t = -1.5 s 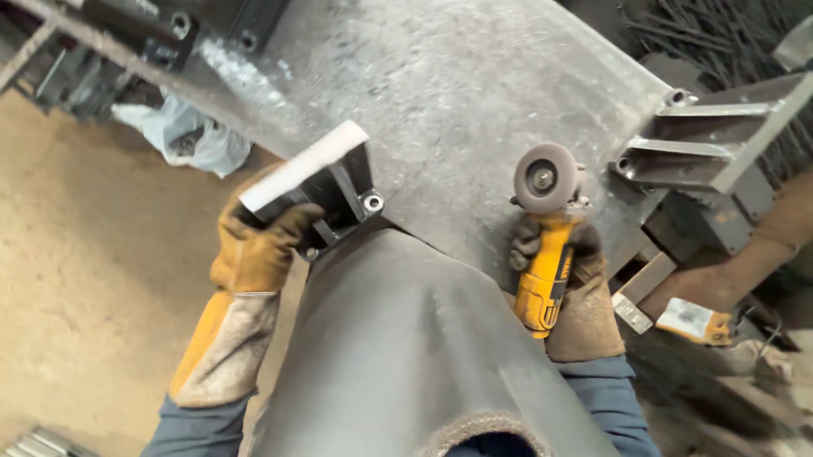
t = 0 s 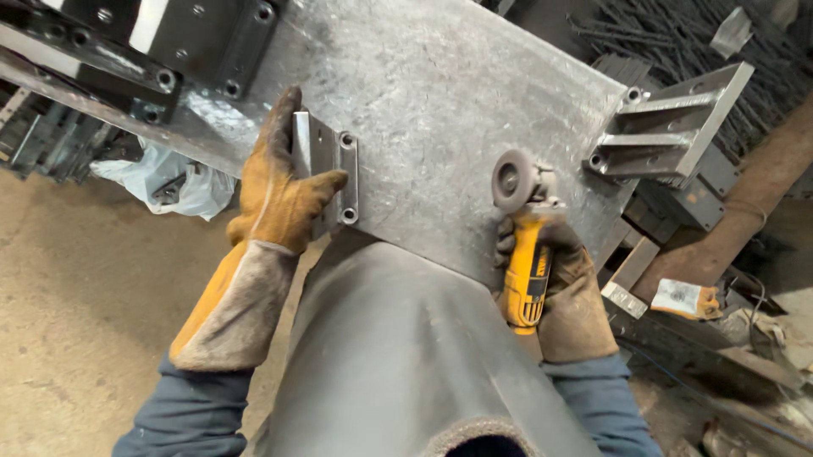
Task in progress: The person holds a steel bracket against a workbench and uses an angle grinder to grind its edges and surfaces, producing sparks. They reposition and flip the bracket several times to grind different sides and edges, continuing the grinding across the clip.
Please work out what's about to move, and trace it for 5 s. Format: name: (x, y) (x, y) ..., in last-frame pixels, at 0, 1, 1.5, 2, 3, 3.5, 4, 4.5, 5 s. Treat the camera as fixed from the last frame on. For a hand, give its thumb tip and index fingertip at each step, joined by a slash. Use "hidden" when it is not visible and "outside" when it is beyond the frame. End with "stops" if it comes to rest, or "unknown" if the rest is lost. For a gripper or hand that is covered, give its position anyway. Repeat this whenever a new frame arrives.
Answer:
steel angle bracket: (325, 168) (294, 175) (279, 184) (316, 205) (354, 143) stops
yellow angle grinder: (528, 241) (385, 197) (406, 251) (479, 239) (556, 237) (424, 174) (417, 133) (352, 124) (386, 130)
left hand: (344, 177)/(289, 85) (268, 183)/(227, 98) (242, 179)/(205, 105) (290, 219)/(318, 226) (378, 158)/(362, 178) (412, 210)/(444, 201) (417, 140)/(448, 156) (356, 146)/(389, 134) (377, 137)/(413, 150)
right hand: (538, 232)/(506, 203) (376, 236)/(376, 201) (394, 283)/(412, 235) (455, 238)/(465, 190) (547, 281)/(527, 219) (397, 211)/(410, 163) (399, 173)/(432, 127) (336, 164)/(377, 117) (377, 174)/(414, 127)

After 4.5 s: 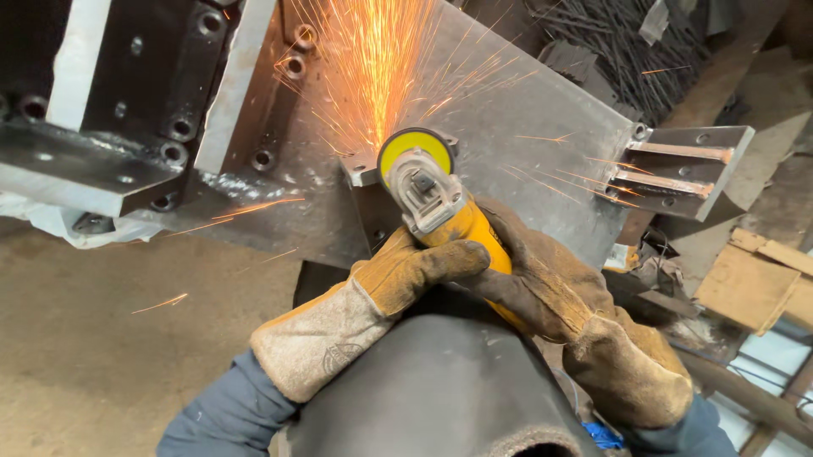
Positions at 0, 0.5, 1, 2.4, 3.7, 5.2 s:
yellow angle grinder: (450, 221) (478, 219) (500, 213) (480, 221) (454, 227) (429, 226)
left hand: (476, 258)/(486, 227) (500, 250)/(505, 237) (527, 239)/(527, 243) (511, 256)/(513, 241) (489, 266)/(489, 241) (472, 262)/(461, 222)
right hand: (455, 277)/(460, 200) (480, 270)/(488, 202) (503, 266)/(510, 201) (494, 273)/(489, 208) (470, 280)/(467, 212) (446, 280)/(440, 200)

